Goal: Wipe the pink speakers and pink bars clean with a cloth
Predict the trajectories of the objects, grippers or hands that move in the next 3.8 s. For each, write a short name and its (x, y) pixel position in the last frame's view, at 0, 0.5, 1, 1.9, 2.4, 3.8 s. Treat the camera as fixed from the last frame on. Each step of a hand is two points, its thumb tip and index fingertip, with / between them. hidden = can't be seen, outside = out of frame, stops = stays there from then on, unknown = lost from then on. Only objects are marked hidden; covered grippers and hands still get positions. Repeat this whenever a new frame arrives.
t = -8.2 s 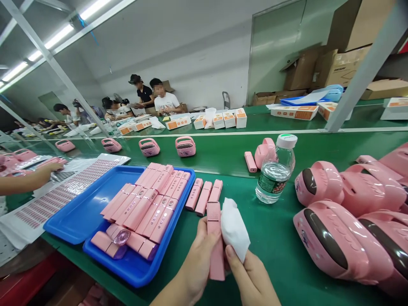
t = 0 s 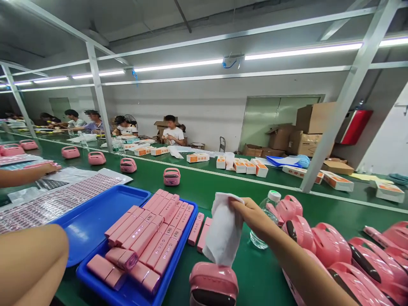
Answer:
white cloth: (224, 228) (235, 228) (266, 274) outside hidden (249, 274)
pink speaker with handle: (214, 286) (214, 286) (216, 283) (208, 297) (212, 290) (227, 302)
right hand: (227, 198)/(231, 215) (244, 219)/(241, 215) (279, 257)/(278, 253) outside/(218, 279) unknown

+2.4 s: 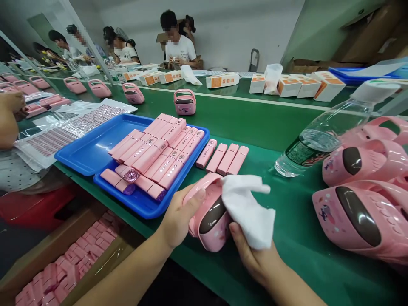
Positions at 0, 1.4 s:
pink speaker with handle: (209, 214) (229, 229)
left hand: (206, 190)/(219, 178) (231, 255)/(237, 208)

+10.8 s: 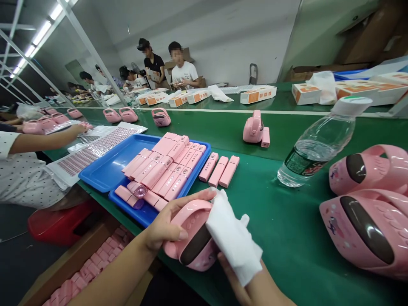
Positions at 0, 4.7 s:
pink speaker with handle: (193, 236) (204, 220)
left hand: (190, 241)/(211, 196) (203, 228)/(210, 199)

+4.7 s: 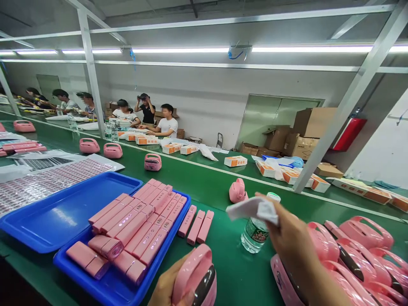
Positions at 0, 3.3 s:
white cloth: (254, 209) (224, 258)
pink speaker with handle: (196, 279) (204, 269)
left hand: (196, 288)/(201, 256) (191, 250)/(204, 246)
right hand: (265, 214)/(256, 197) (216, 249)/(208, 226)

